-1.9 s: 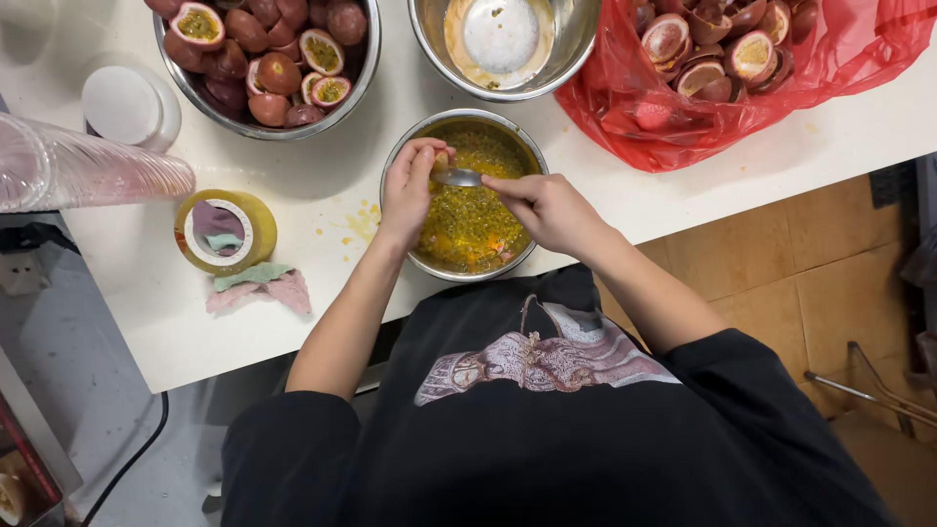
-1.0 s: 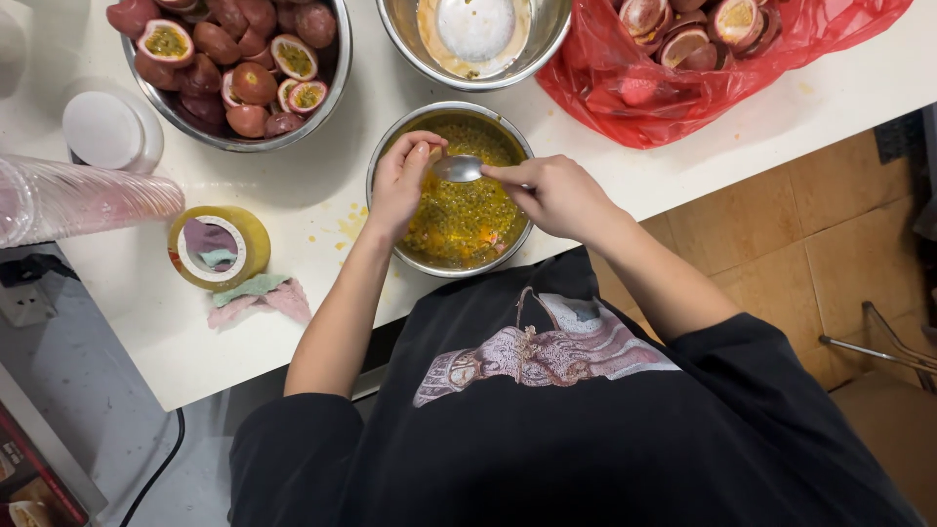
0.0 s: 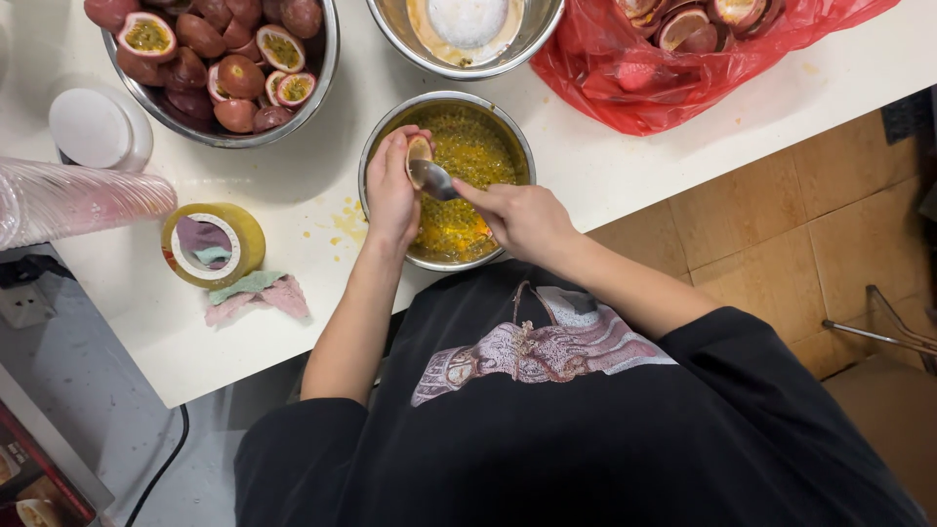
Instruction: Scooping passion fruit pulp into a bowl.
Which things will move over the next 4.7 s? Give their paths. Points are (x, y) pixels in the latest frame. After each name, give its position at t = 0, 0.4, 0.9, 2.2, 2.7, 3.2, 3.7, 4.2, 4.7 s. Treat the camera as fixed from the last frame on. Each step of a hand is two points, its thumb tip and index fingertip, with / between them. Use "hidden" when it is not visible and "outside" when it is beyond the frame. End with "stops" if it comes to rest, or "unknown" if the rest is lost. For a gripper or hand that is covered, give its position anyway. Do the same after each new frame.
metal spoon: (436, 181) (442, 180) (424, 194) (491, 160) (552, 141) outside (631, 64) (567, 118) (458, 157)
passion fruit half: (417, 154) (417, 154) (409, 166) (403, 165) (571, 169) outside stops
passion fruit half: (280, 48) (280, 48) (280, 48) (280, 48) (280, 48) (280, 48) (305, 35) (328, 22) (407, 160)
left hand: (397, 137)/(417, 131) (404, 140)/(420, 134) (390, 153)/(406, 148) (383, 171)/(380, 142) (553, 222)/(543, 153) (365, 112)/(328, 82) (339, 34)/(302, 6) (327, 11)/(320, 14) (394, 132)/(421, 132)
right hand: (485, 214)/(452, 184) (482, 206)/(457, 181) (461, 220)/(444, 202) (522, 193)/(508, 172) (552, 203)/(550, 156) outside (627, 114)/(641, 81) (575, 162)/(578, 130) (511, 179)/(486, 156)

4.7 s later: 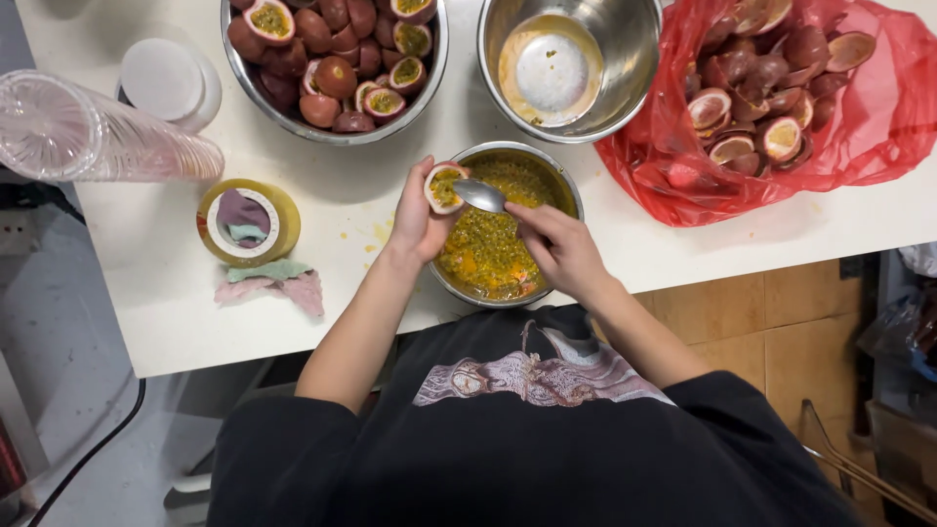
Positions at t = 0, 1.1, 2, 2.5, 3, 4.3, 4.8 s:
metal spoon: (485, 198) (486, 221) (477, 214) (474, 225) (462, 232) (431, 225) (443, 231)
passion fruit half: (445, 187) (473, 202) (475, 194) (463, 198) (423, 203) (407, 202) (402, 203)
left hand: (428, 160)/(453, 168) (463, 171)/(480, 184) (458, 170)/(479, 179) (446, 173)/(466, 180) (424, 193)/(429, 188) (403, 189)/(407, 192) (394, 188)/(402, 192)
right hand: (526, 230)/(510, 203) (526, 245)/(501, 227) (508, 248)/(487, 225) (508, 262)/(486, 233) (494, 259)/(476, 238) (463, 256)/(442, 235) (472, 259)/(452, 239)

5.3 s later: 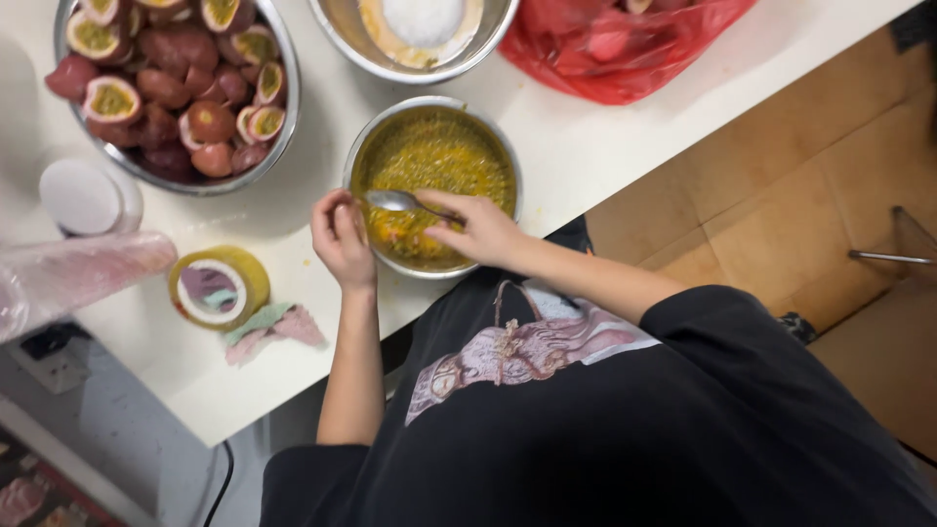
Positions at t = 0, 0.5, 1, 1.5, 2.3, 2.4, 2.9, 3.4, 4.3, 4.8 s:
metal spoon: (397, 202) (516, 117) outside outside (457, 202) (458, 200) (463, 215) (465, 223) (463, 209) (465, 213)
passion fruit half: (348, 220) (478, 125) (612, 21) outside outside outside outside hidden hidden hidden
passion fruit half: (111, 101) (111, 101) (118, 92) (184, 90) (437, 207) (438, 208) (443, 220) (446, 224) (442, 211) (441, 212)
left hand: (340, 208)/(344, 195) (379, 212)/(357, 171) (187, 106)/(101, 97) (223, 88)/(171, 80) (479, 213)/(440, 179) (474, 209)/(442, 179) (446, 224)/(446, 194) (443, 227)/(448, 202) (436, 220)/(442, 192) (437, 217)/(441, 190)
right hand: (429, 233)/(416, 207) (488, 141)/(487, 122) outside (600, 38)/(606, 14) (510, 222)/(481, 201) (507, 221)/(480, 202) (509, 232)/(480, 215) (509, 236)/(477, 228) (500, 214)/(480, 208) (501, 215)/(488, 200)

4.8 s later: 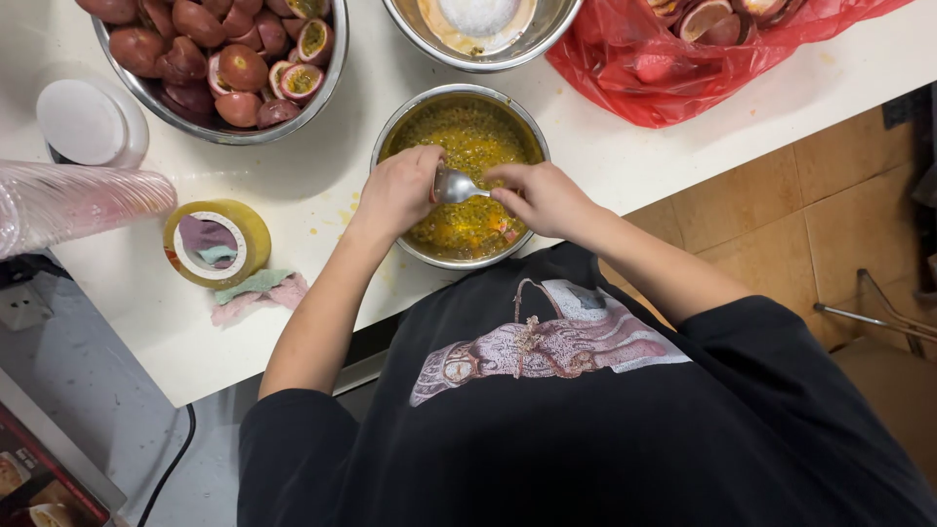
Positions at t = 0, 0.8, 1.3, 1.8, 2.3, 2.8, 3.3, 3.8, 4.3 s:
metal spoon: (460, 187) (460, 184) (460, 184) (457, 187) (438, 210) (414, 206) (428, 199) (414, 209) (408, 202)
passion fruit half: (436, 180) (431, 175) (434, 183) (420, 187) (380, 200) (376, 201) stops
left hand: (430, 187)/(439, 159) (443, 198)/(439, 146) (457, 212)/(438, 166) (445, 217)/(422, 162) (407, 228)/(372, 177) (409, 229)/(367, 183) stops
right hand: (495, 195)/(485, 178) (498, 197)/(494, 190) (508, 193)/(497, 185) (494, 197)/(496, 192) (473, 220)/(468, 213) (446, 216)/(443, 213) (462, 212)/(459, 206) (446, 221)/(442, 214) (440, 214)/(436, 208)

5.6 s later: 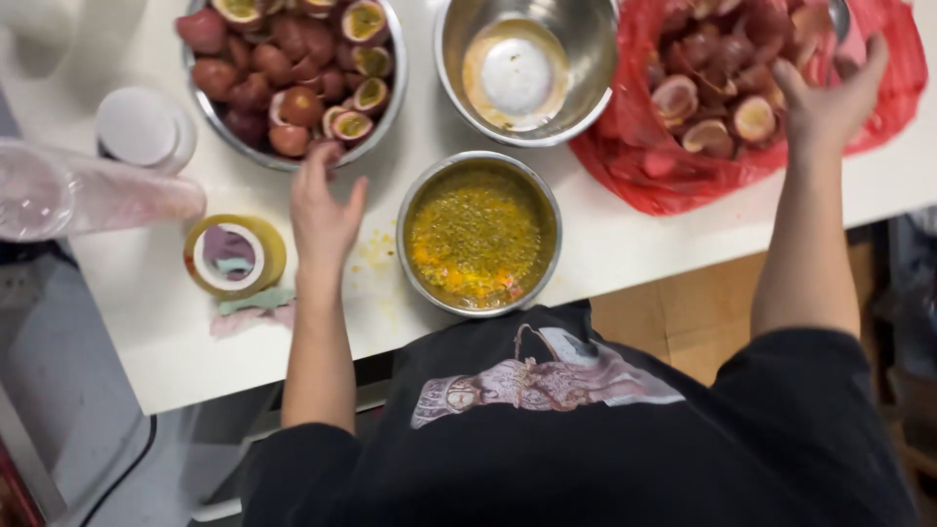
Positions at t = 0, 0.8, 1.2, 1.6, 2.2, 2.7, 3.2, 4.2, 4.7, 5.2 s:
metal spoon: (839, 21) (637, 131) (538, 159) (476, 194) (463, 227) (476, 257) (478, 261) (460, 277) (463, 277) (467, 253)
passion fruit half: (365, 22) (335, 44) (396, 165) (418, 223) (427, 254) (440, 271) (438, 270) (440, 280) (440, 276) (446, 272)
left hand: (361, 182)/(334, 148) (365, 60)/(301, 19) (424, 176)/(387, 141) (460, 221)/(409, 177) (463, 244)/(427, 199) (458, 276)/(445, 234) (450, 266)/(439, 233) (445, 281)/(443, 252) (447, 275)/(441, 246) (444, 252)/(443, 240)
right hand: (782, 86)/(871, 40) (603, 178)/(641, 143) (540, 205)/(564, 165) (522, 235)/(515, 206) (527, 257)/(507, 238) (530, 283)/(510, 268) (531, 287)/(512, 272) (520, 283)/(476, 279) (500, 286)/(492, 280) (502, 265)/(491, 260)

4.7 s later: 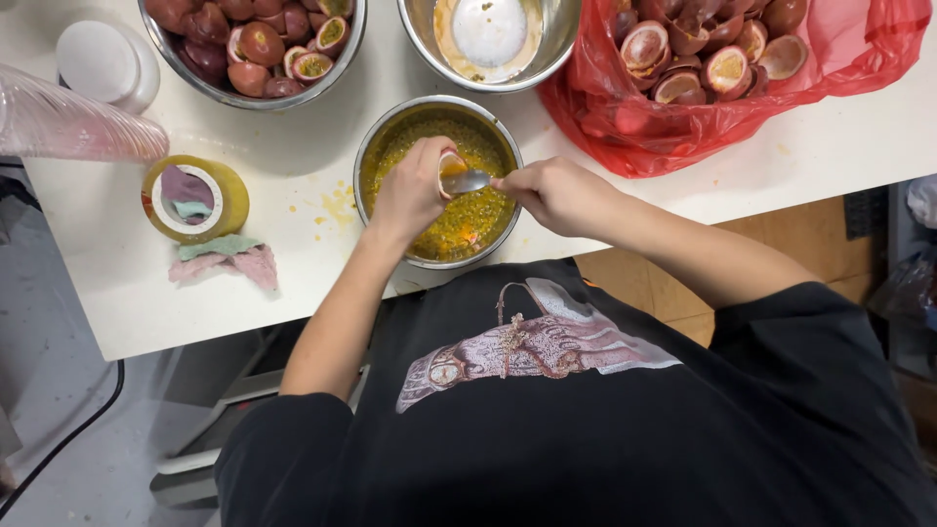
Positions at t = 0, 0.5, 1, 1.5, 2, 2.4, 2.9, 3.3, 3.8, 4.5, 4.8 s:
metal spoon: (471, 181) (476, 162) (477, 194) (459, 177) (453, 180) (454, 167) (451, 195) (447, 186) (448, 179) (450, 198) (453, 205)
passion fruit half: (449, 171) (457, 165) (436, 154) (438, 159) (433, 173) (425, 172) (428, 188) (427, 188) (424, 179) (415, 183) (382, 200)
left hand: (452, 186)/(451, 148) (452, 158)/(455, 139) (437, 150)/(441, 135) (424, 161)/(436, 140) (433, 173)/(432, 154) (428, 185)/(425, 149) (440, 208)/(429, 165) (434, 207)/(432, 170) (428, 193)/(424, 158) (413, 204)/(414, 160) (409, 233)/(381, 178)
right hand: (509, 193)/(500, 188) (511, 177)/(500, 172) (522, 204)/(506, 204) (496, 189)/(481, 178) (498, 196)/(473, 189) (500, 179)/(478, 173) (486, 202)/(472, 195) (480, 197)/(469, 191) (482, 193)/(468, 185) (482, 209)/(468, 200) (491, 217)/(476, 206)

